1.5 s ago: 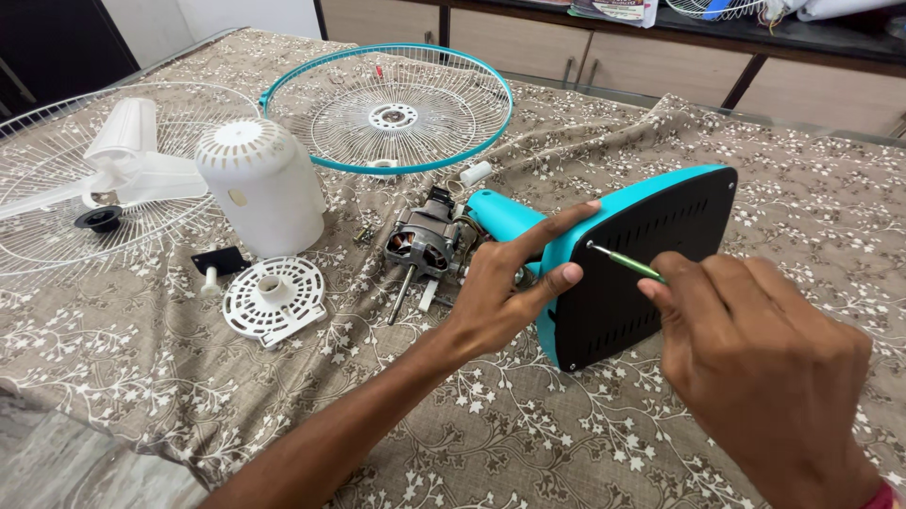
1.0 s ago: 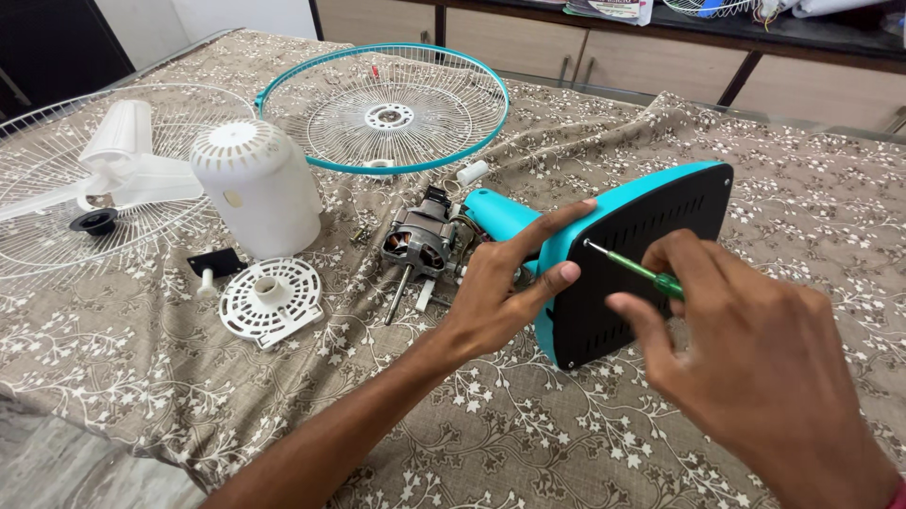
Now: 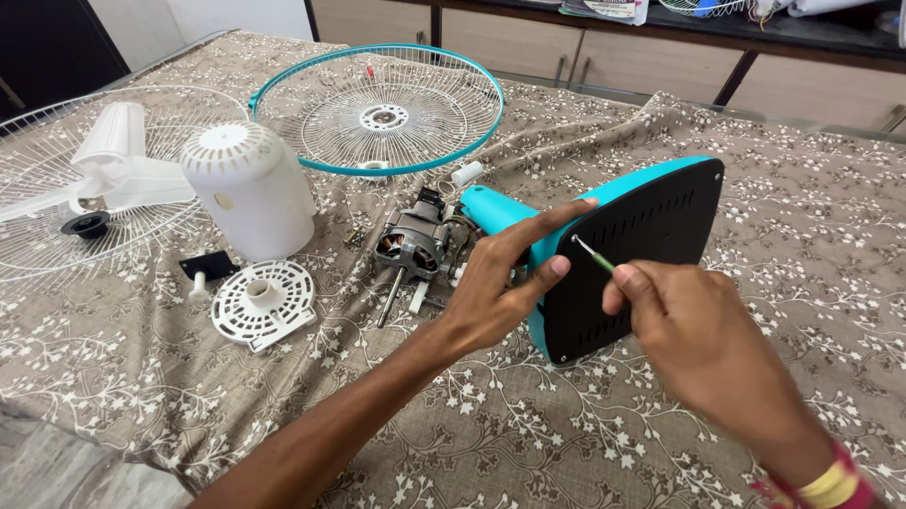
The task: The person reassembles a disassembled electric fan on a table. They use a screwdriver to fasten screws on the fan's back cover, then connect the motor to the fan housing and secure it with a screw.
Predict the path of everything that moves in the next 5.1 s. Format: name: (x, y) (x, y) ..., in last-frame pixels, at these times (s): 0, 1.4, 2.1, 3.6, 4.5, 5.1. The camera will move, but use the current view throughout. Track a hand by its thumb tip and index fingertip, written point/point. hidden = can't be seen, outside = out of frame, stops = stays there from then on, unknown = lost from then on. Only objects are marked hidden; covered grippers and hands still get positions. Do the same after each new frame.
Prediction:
green-handled screwdriver: (603, 263) (607, 261) (604, 258) (638, 277) (607, 273) (674, 240)
left hand: (575, 263)/(588, 202) (582, 278)/(588, 201) (587, 279)/(594, 200) (580, 263)/(588, 210) stops
right hand: (626, 266)/(626, 305) (618, 259)/(628, 274) (622, 284)/(632, 271) (632, 283)/(637, 270) (613, 263)/(599, 285) (656, 256)/(670, 275)

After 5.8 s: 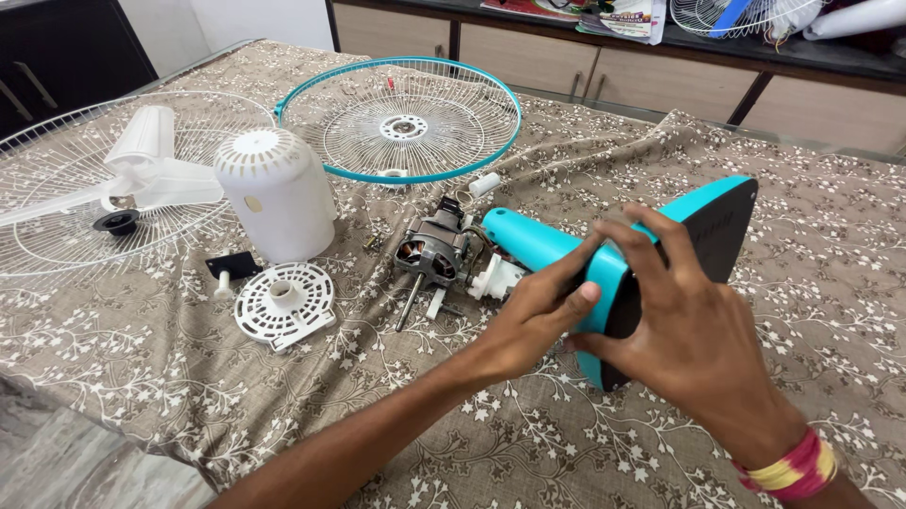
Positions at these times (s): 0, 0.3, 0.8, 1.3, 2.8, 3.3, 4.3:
green-handled screwdriver: hidden hidden hidden (790, 238) (573, 300) stops
teal fan base with neck: (630, 266) (647, 273) (725, 252) (716, 225) (704, 225) stops
white plastic pivot bracket: (495, 279) (495, 279) (508, 285) (510, 282) (503, 270) (503, 270) (513, 271)
left hand: (600, 285)/(598, 224) (599, 300)/(608, 256) (500, 331)/(512, 262) (499, 312)/(500, 245) (504, 207)/(488, 214) (492, 222)/(499, 229) (522, 297)/(481, 272)
right hand: (569, 344)/(606, 223) (625, 327)/(656, 234) (770, 314)/(775, 231) (785, 283)/(770, 222) (614, 296)/(567, 253) (607, 291)/(566, 246) (600, 297)/(574, 247)

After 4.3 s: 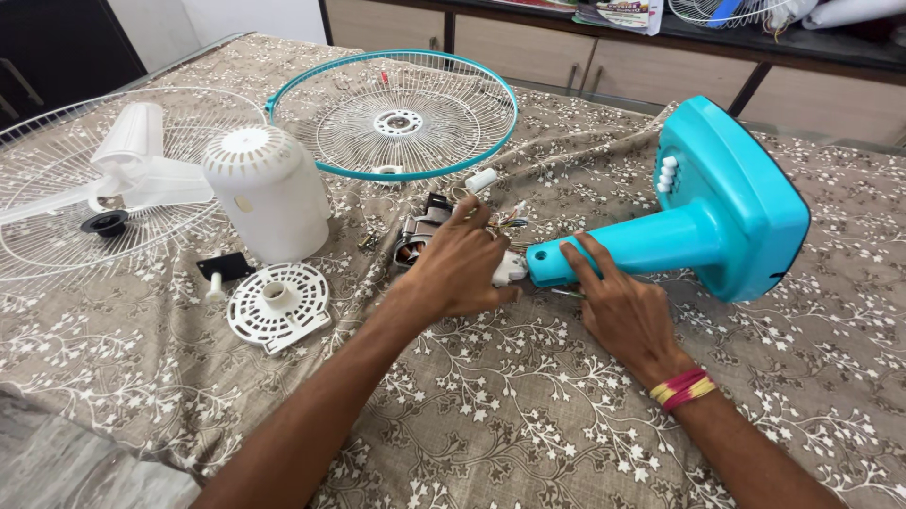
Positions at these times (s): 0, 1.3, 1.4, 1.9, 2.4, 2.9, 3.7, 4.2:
green-handled screwdriver: (566, 293) hidden hidden hidden hidden hidden (547, 294) (548, 297)
teal fan base with neck: (697, 221) (695, 196) (689, 193) (646, 185) stops
white plastic pivot bracket: (508, 269) (507, 298) stops
left hand: (518, 295)/(476, 270) (525, 292)/(519, 230) (512, 290)/(514, 235) (479, 274)/(513, 236) (481, 337)/(506, 263) (468, 334)/(512, 277) (460, 316)/(508, 264) (458, 319)/(519, 251)
right hand: (596, 293)/(569, 243) (634, 284)/(592, 223) (634, 280)/(590, 228) (625, 281)/(576, 241) (624, 287)/(577, 235) (591, 307)/(557, 267) (520, 297)/(509, 305) (525, 301)/(512, 317)

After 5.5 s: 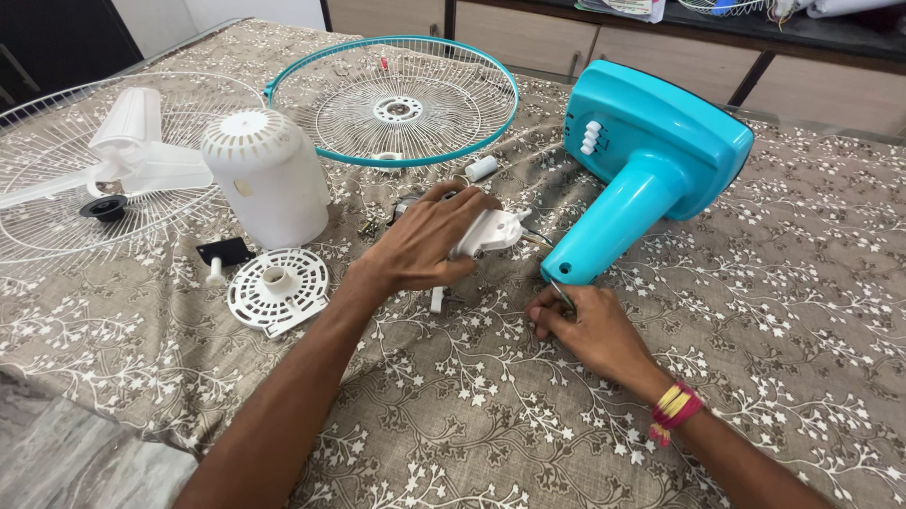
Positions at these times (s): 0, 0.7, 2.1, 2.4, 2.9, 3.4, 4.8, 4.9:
green-handled screwdriver: (562, 296) (521, 342) (530, 333) (575, 314) hidden hidden (596, 309) (599, 308)
grey metal fan motor: (415, 215) (410, 218) (419, 216) (422, 217) (428, 220) (432, 222) (443, 235) (443, 235)
white plastic pivot bracket: (491, 232) (502, 243) (504, 264) (500, 273) (507, 272) hidden (495, 273) (495, 273)
left hand: (476, 261)/(495, 205) (509, 278)/(497, 215) (487, 298)/(504, 232) (480, 294)/(496, 241) (540, 277)/(498, 260) (544, 260)/(524, 239) (550, 217)/(545, 183) (520, 212)/(518, 184)
right hand: (535, 310)/(535, 315) (496, 355)/(496, 330) (549, 325)/(529, 300) (557, 309)/(565, 298) (597, 272)/(590, 266) (626, 245)/(628, 245) (575, 311)/(567, 302) (571, 311)/(567, 302)

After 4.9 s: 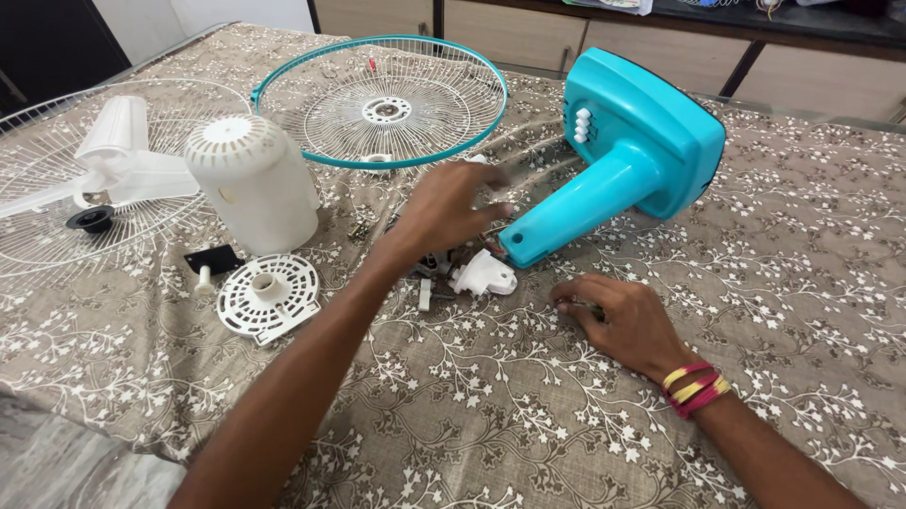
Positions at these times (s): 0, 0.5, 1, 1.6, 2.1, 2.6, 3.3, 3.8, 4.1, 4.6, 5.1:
green-handled screwdriver: (587, 308) (586, 309) (584, 312) (587, 312) (591, 310) (591, 307) (626, 262) (586, 247) (555, 256) (497, 272) (493, 270)
grey metal fan motor: (426, 254) (424, 230) (420, 232) (424, 231) (428, 235) (428, 236) (427, 241) (427, 240) (427, 239) (424, 237) (421, 234)
white plastic pivot bracket: (484, 276) (484, 276) (484, 276) (484, 276) (484, 276) (484, 276) (484, 276) (484, 276) (482, 272) (471, 260) (454, 263)
left hand: (506, 214)/(504, 185) (432, 276)/(453, 202) (424, 272)/(435, 189) (418, 268)/(420, 198) (418, 230)/(421, 181) (420, 193)/(416, 195) (438, 227)/(394, 226) (429, 212)/(411, 242) (431, 212)/(415, 242) (417, 194)/(381, 240) (401, 191)/(387, 238)
right hand: (560, 312)/(556, 303) (561, 314)/(563, 303) (558, 315)/(559, 304) (559, 314)/(558, 305) (560, 306)/(566, 303) (563, 307)/(564, 301) (595, 215)/(594, 229) (550, 243)/(560, 271) (483, 306)/(495, 251) (481, 272)/(496, 259) (465, 278)/(488, 263)

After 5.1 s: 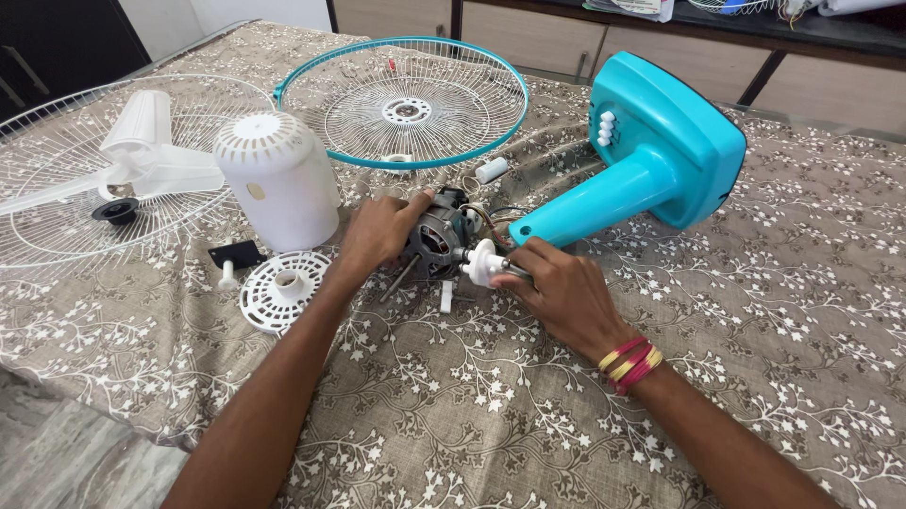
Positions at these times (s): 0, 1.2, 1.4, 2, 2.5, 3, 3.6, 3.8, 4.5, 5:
green-handled screwdriver: (518, 273) (509, 333) hidden hidden hidden (512, 282) (528, 266) (535, 264) stops
grey metal fan motor: (443, 235) (452, 245) (455, 244) (448, 242) (453, 248) (453, 248) (460, 249) (472, 245) (456, 246) (454, 245)
white plastic pivot bracket: (486, 264) (475, 326) (447, 336) stops
left hand: (425, 191)/(409, 238) (449, 207)/(442, 212) (453, 202)/(455, 208) (438, 198)/(456, 209) (452, 204)/(469, 215) (454, 204)/(468, 215) (463, 208)/(464, 207) (495, 266)/(497, 219) (494, 268)/(494, 227) (490, 263)/(491, 227)
right hand: (491, 279)/(512, 265) (482, 325)/(479, 277) (512, 286)/(514, 266) (541, 293)/(502, 251) (527, 293)/(515, 264) (499, 291)/(501, 267) (503, 284)/(515, 269) (514, 268)/(526, 249) (511, 258)/(527, 245) (530, 266)/(530, 237)

